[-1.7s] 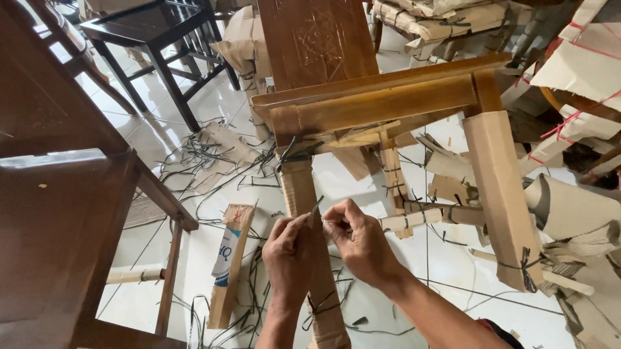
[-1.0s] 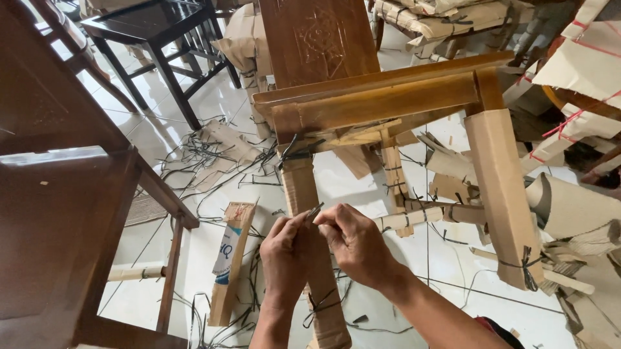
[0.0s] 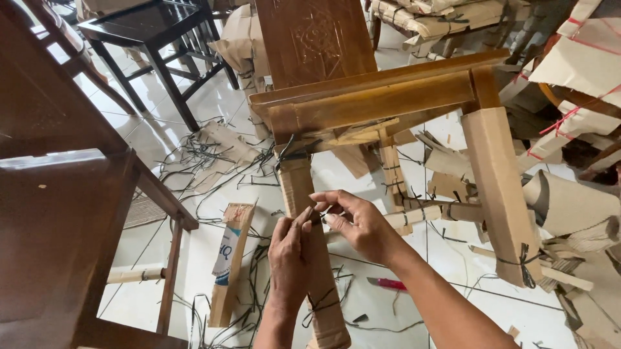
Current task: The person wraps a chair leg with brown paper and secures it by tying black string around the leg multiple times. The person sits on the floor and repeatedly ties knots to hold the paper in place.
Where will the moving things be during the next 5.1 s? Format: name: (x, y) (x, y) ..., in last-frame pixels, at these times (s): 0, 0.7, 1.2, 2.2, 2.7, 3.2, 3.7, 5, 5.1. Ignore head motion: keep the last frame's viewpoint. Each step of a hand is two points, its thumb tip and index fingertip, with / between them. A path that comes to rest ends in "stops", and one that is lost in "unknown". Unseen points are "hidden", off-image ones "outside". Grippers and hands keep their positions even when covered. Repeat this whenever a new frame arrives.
black string: (318, 215) (312, 219) (305, 222) (304, 223) (303, 223) (300, 226) (296, 228) hidden hidden
left hand: (305, 225)/(308, 204) (312, 225)/(307, 210) (302, 228)/(289, 204) (293, 222)/(289, 206) (297, 230)/(276, 204) (299, 231)/(276, 216) (292, 231)/(292, 223) (299, 221)/(300, 223) (295, 223)/(297, 221)
right hand: (330, 219)/(311, 199) (318, 218)/(318, 226) (308, 235)/(298, 206) (308, 228)/(303, 230) (308, 225)/(304, 220) (303, 229)/(301, 221) (312, 225)/(305, 229) stops

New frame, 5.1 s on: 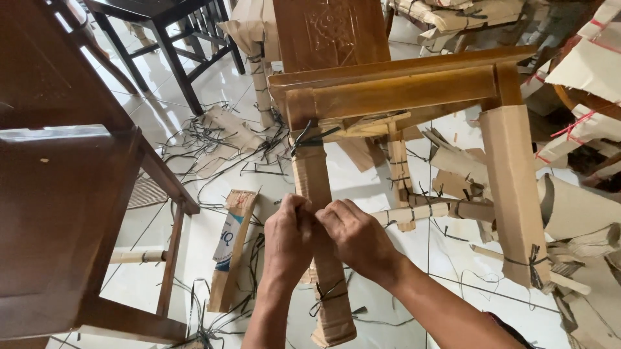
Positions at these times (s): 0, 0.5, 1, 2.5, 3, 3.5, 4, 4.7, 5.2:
black string: hidden (319, 225) (301, 204) (310, 204) (309, 207) (309, 208) (308, 209) (308, 203) (310, 204)
left hand: (306, 211)/(309, 209) (321, 233)/(317, 230) (300, 207)/(301, 218) (307, 209)/(308, 206) (303, 210)/(310, 209) (309, 219)/(301, 208) (305, 211)/(305, 214) (294, 210)/(297, 216) (293, 207)/(300, 211)
right hand: (324, 217)/(321, 221) (333, 220)/(322, 227) (308, 199)/(316, 205) (312, 197)/(320, 209) (312, 204)/(318, 208) (314, 200)/(317, 210) (313, 202)/(315, 214) (318, 193)/(325, 203) (323, 193)/(325, 210)

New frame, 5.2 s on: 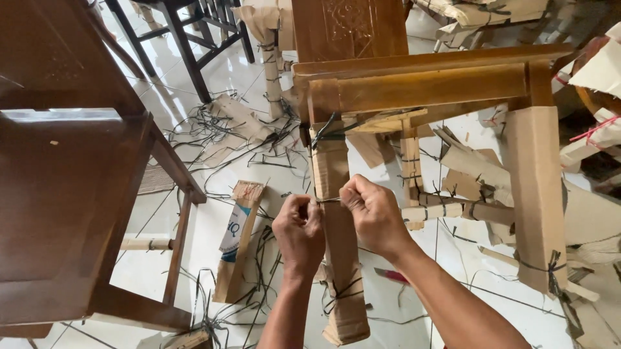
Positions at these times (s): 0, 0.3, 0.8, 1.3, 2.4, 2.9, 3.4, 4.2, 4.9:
black string: hidden hidden hidden hidden hidden hidden outside outside (368, 188)
left hand: (311, 202)/(317, 207) (310, 201)/(318, 205) (277, 204)/(290, 205) (282, 212)/(283, 207) outside outside outside outside (285, 232)/(301, 237)
right hand: (343, 189)/(344, 207) (347, 187)/(346, 204) (419, 199)/(410, 202) (476, 293)/(460, 292) outside unknown

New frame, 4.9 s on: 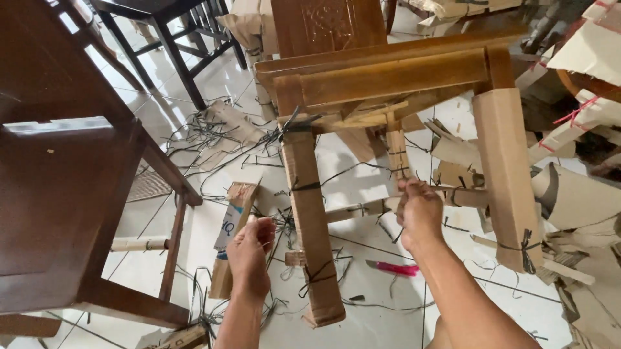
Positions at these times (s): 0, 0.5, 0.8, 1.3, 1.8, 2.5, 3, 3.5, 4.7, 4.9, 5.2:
black string: (335, 175) (326, 217) (284, 215) (313, 226) (315, 230) (305, 223) (300, 230) (299, 234) (309, 222) (304, 221) (290, 239)
left hand: (258, 220)/(274, 224) (298, 220)/(315, 226) (290, 214)/(298, 219) (307, 230)/(312, 227) (321, 237)/(322, 239) (298, 223)/(307, 229) (297, 220)/(298, 232) (289, 223)/(286, 216) (287, 231)/(291, 232) stops
right hand: (403, 186)/(396, 186) (317, 216)/(321, 232) (317, 217)/(328, 233) (332, 233)/(340, 245) (320, 233)/(317, 231) (315, 230)/(313, 226) (305, 232)/(298, 222) (315, 233)/(307, 235) (341, 202)/(345, 219) (333, 205)/(325, 218) (302, 224)/(295, 238)

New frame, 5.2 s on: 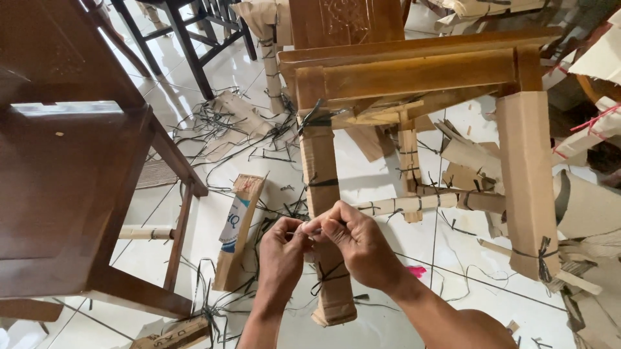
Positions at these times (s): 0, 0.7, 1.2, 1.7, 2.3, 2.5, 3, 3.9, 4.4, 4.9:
black string: (309, 234) (327, 216) (320, 222) (330, 216) (329, 222) (325, 226) (321, 217) (312, 207) (315, 215) (314, 218)
left hand: (306, 225)/(310, 231) (299, 208)/(303, 220) (324, 227)/(327, 216) (318, 218)/(309, 210) (318, 216)/(320, 211) (322, 221)/(324, 215) (320, 222)/(327, 225) (317, 217)/(315, 208) (317, 228)/(300, 198) (314, 222)/(298, 202)
right hand: (326, 219)/(316, 233) (352, 209)/(347, 223) (322, 216)/(323, 227) (347, 200)/(339, 214) (341, 216)/(340, 231) (331, 221)/(332, 234) (341, 202)/(326, 203) (325, 221)/(326, 220) (320, 223)/(316, 212) (316, 220)/(317, 218)

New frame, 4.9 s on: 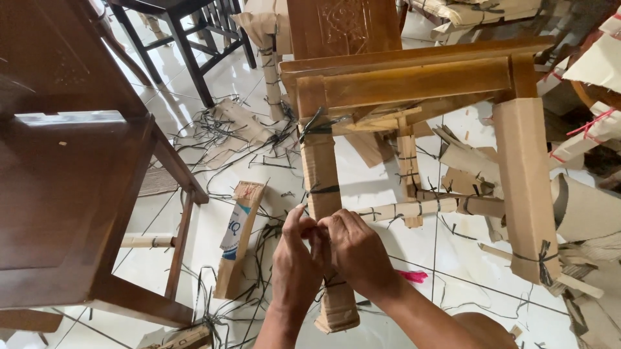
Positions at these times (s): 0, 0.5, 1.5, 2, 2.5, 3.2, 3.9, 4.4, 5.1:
black string: (317, 225) (318, 227) (319, 225) (319, 224) (320, 224) (318, 223) (323, 219) (331, 216) (329, 216)
left hand: (317, 229)/(302, 209) (313, 229)/(314, 224) (321, 232)/(319, 227) (320, 229)/(318, 229) (311, 227)/(311, 229) (313, 229)/(314, 227) (318, 229)/(313, 214) (322, 226)/(319, 217) (325, 224)/(325, 223)
right hand: (320, 227)/(321, 225) (323, 220)/(327, 228) (324, 222)/(328, 230) (324, 220)/(330, 230) (330, 215)/(327, 216) (332, 221)/(331, 222) (332, 218)/(326, 215) (336, 220)/(341, 223) (338, 220)/(339, 222)

